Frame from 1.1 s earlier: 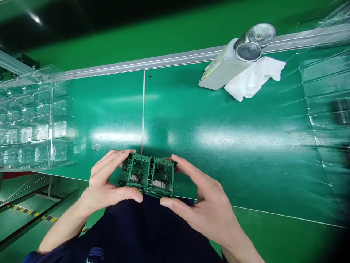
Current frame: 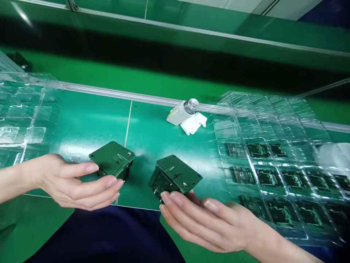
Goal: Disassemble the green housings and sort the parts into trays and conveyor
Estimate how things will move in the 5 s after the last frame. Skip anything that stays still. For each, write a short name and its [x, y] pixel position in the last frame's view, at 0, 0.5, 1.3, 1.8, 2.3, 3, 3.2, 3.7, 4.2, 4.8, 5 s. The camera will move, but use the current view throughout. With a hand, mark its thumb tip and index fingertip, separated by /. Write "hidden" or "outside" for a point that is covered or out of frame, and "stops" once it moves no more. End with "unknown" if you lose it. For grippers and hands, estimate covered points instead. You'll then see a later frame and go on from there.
green plastic housing: [113, 161] [113, 162] [113, 146] [125, 171] hidden hidden hidden hidden hidden hidden hidden
green plastic housing: [174, 179] [169, 173] [153, 151] [137, 180] [323, 144] hidden hidden hidden hidden hidden hidden
left hand: [99, 181]/[109, 200] [99, 185]/[105, 200] [102, 143]/[112, 142] [121, 175]/[122, 157] unknown
right hand: [182, 195]/[151, 227] [170, 205]/[152, 207] [158, 157]/[158, 144] [122, 182]/[131, 163] [302, 135]/[325, 133] [293, 110]/[306, 116] [294, 108]/[296, 112] [112, 145]/[111, 135] [105, 140]/[106, 134] [107, 138]/[106, 136] [107, 137]/[107, 136]

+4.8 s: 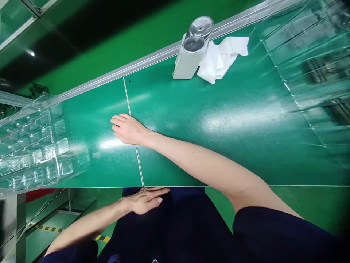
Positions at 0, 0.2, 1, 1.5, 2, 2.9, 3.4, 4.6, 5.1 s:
left hand: [160, 201]/[169, 191] [161, 201]/[169, 189] [176, 230]/[188, 236] [186, 222]/[178, 227] unknown

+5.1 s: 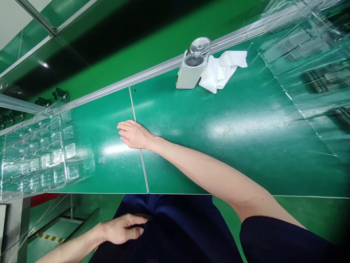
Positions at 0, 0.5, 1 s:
left hand: [145, 231]/[151, 231] [158, 227]/[164, 227] [159, 234]/[160, 243]

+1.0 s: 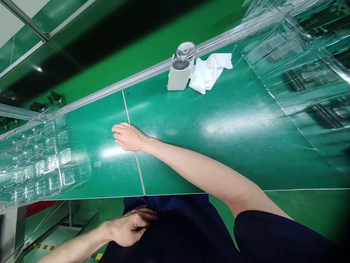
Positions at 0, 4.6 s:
left hand: [155, 234]/[157, 244] [140, 167]/[133, 147]
right hand: [115, 140]/[115, 139] [151, 170]/[156, 149]

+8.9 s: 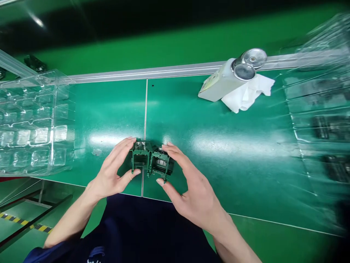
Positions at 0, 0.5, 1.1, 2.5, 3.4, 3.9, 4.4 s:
green plastic housing: [141, 156] [148, 173] [139, 168] [133, 167] [120, 163] [118, 147] [132, 161]
green plastic housing: [161, 164] [166, 174] [160, 174] [162, 174] [180, 182] [209, 152] [230, 164]
left hand: [140, 170]/[136, 142] [144, 186]/[149, 155] [137, 183]/[132, 153] [127, 179]/[132, 162] [112, 173]/[118, 185] [100, 137]/[121, 135] [112, 145]/[141, 146]
right hand: [163, 175]/[163, 147] [165, 186]/[167, 155] [163, 186]/[165, 155] [168, 190]/[160, 180] [198, 210]/[187, 205] [247, 150]/[198, 137] [213, 152]/[187, 153]

